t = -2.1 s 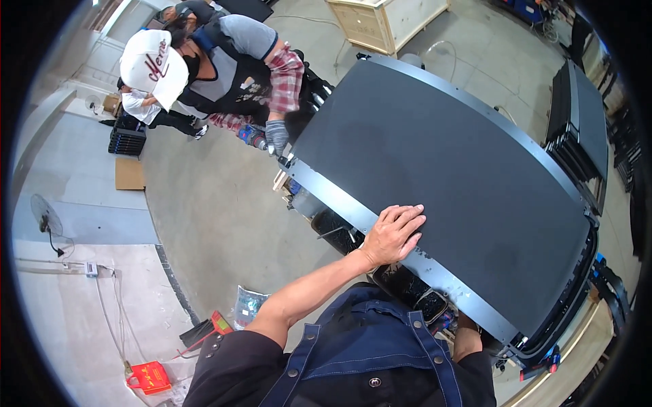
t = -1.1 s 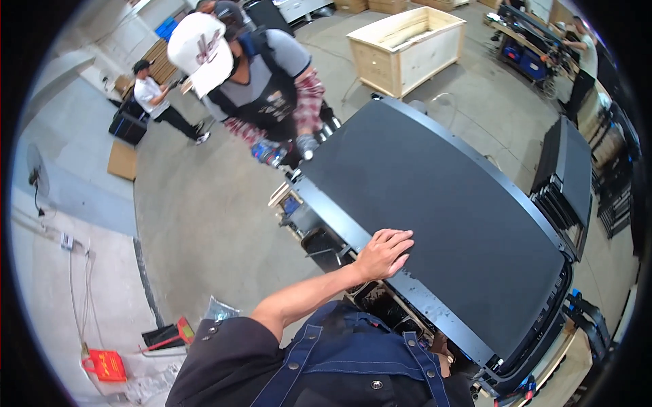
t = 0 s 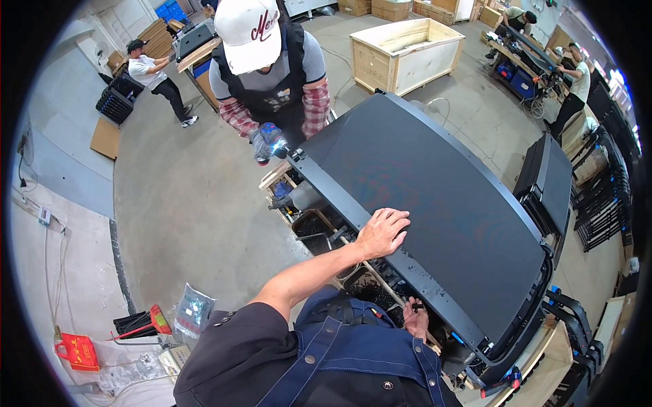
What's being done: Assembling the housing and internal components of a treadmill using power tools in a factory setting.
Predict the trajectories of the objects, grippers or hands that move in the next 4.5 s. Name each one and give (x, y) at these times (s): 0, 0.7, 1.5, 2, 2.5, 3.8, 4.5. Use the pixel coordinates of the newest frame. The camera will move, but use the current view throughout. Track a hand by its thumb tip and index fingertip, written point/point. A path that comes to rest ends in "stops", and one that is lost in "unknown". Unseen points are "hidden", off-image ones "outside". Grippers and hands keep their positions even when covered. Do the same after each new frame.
left hand: (404, 234)/(407, 222) (406, 234)/(408, 222) (370, 191)/(369, 179) (369, 190)/(368, 179) (368, 190)/(368, 179) (375, 193)/(375, 181) (374, 194)/(374, 183)
right hand: (418, 303)/(418, 300) (444, 301)/(442, 292) (437, 296)/(436, 292) (439, 295)/(439, 289) (438, 295)/(438, 289) (440, 300)/(438, 297) (445, 304)/(443, 294)

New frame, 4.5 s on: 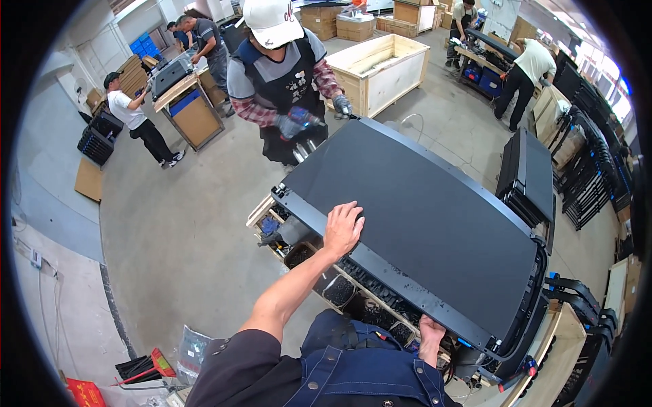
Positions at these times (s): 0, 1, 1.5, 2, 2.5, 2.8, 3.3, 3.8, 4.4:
left hand: (363, 220)/(361, 208) (364, 219)/(362, 209) (366, 218)/(363, 208) (366, 219)/(363, 208) (366, 219)/(363, 209) (367, 219)/(365, 208) (365, 220)/(363, 210) (363, 206)/(360, 200) (357, 129)/(344, 141)

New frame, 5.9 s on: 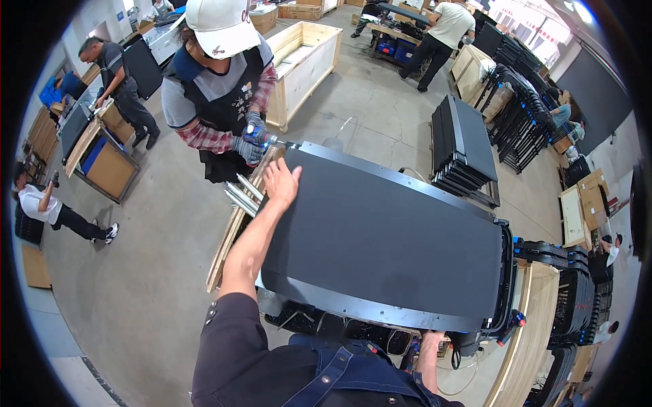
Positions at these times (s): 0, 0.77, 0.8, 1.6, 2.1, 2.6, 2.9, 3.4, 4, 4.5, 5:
black treadmill deck: (387, 239) (387, 239) (387, 239) (387, 239) (387, 239) (387, 239) (387, 239) (387, 239) (413, 265) (470, 257) (446, 229)
small black belt guide bracket: hidden hidden hidden hidden hidden hidden hidden hidden hidden (433, 327) (445, 315)
left hand: (299, 171)/(280, 163) (367, 307)/(367, 286) (368, 307)/(368, 286) (364, 303)/(365, 283) (364, 301)/(365, 282) (363, 302)/(365, 283) (364, 302)/(365, 283) (365, 311)/(371, 286) (346, 321)/(370, 310) (441, 229)/(480, 188) (432, 119)/(406, 111)
right hand: (446, 321)/(439, 313) (434, 311)/(431, 305) (433, 311)/(430, 305) (431, 307)/(426, 302) (429, 306)/(425, 301) (432, 307)/(427, 301) (433, 308)/(428, 302) (432, 306)/(428, 300) (438, 323)/(433, 316) (440, 324)/(436, 322) (440, 289)/(437, 281)

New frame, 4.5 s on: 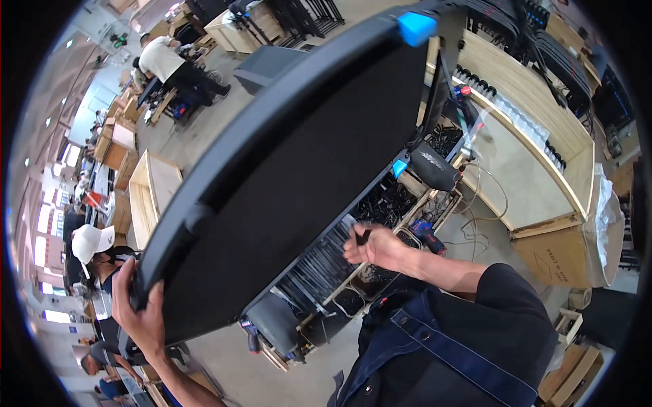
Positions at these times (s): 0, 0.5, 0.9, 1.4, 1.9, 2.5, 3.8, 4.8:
black treadmill deck: (301, 168) (304, 159) (339, 196) (323, 196) stops
blue and red cordless drill: (428, 236) (428, 236) (428, 236) (428, 236) (426, 234) (446, 230) (449, 200) (456, 175)
small black belt guide bracket: (361, 236) (359, 214) (358, 196) (356, 177) (371, 203) stops
left hand: (152, 286)/(128, 261) (177, 164)/(172, 181) (231, 186)/(231, 195) (281, 242)/(268, 233) (342, 289)/(339, 286) (411, 257)/(405, 254) (413, 238)/(419, 241) (358, 206)/(351, 210)
right hand: (362, 226)/(355, 231) (358, 188)/(346, 189) (402, 229)/(394, 235) (367, 197)/(373, 187) (430, 242)/(434, 233) (454, 229)/(443, 223) (461, 215)/(446, 209) (464, 193)/(450, 183)

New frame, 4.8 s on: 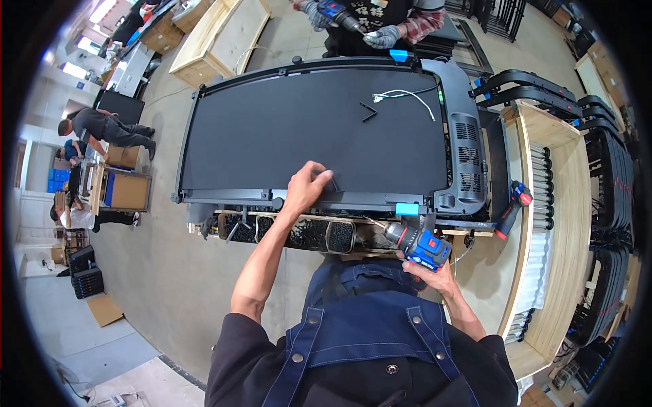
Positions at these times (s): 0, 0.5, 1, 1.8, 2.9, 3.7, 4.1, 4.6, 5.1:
blue and red cordless drill: (423, 246) (442, 247) (446, 249) (452, 246) (418, 197) (406, 195) (427, 206) (418, 253) (401, 249)
small black belt guide bracket: (334, 183) (346, 171) hidden hidden hidden hidden (385, 194) stops
left hand: (327, 174)/(321, 171) (336, 161)/(333, 158) (365, 191)/(361, 188) (383, 190)/(382, 187) (385, 190)/(383, 183) (376, 206)/(374, 202) (346, 248)/(346, 240) (339, 242)/(339, 239) (349, 240)/(355, 238)
right hand: (406, 266)/(408, 245) (420, 263)/(425, 243) (424, 266)/(430, 245) (431, 260)/(436, 240) (432, 218)/(436, 209) (431, 201)/(418, 185) (436, 227)/(434, 206) (415, 273)/(420, 259) (397, 271)/(400, 252)

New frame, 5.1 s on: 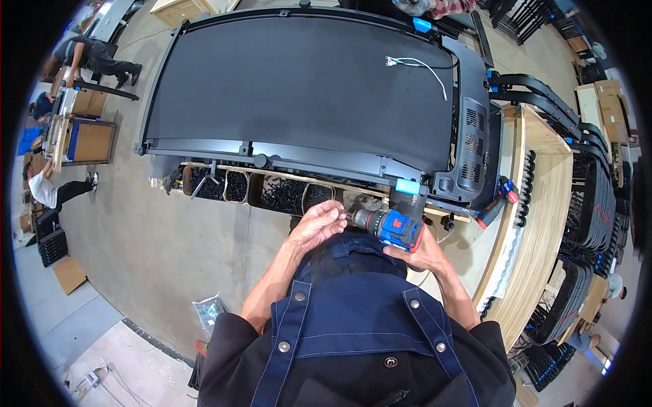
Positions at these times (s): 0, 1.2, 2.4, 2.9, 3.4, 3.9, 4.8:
black treadmill deck: (314, 90) (314, 90) (314, 90) (306, 86) (320, 96) (283, 116) (180, 150)
blue and red cordless drill: (395, 229) (436, 209) (422, 184) (368, 230) (348, 211) hidden hidden
left hand: (334, 210)/(340, 208) (382, 194)/(396, 199) (265, 172)/(252, 153) (244, 159)/(244, 152) (239, 161)/(237, 159) (156, 184)/(139, 155) (55, 286)/(44, 271)
right hand: (387, 251)/(391, 230) (424, 230)/(429, 213) (442, 203)/(424, 177) (355, 236)/(371, 224) (333, 219)/(343, 213) (308, 93)/(295, 101) (167, 154)/(152, 171)

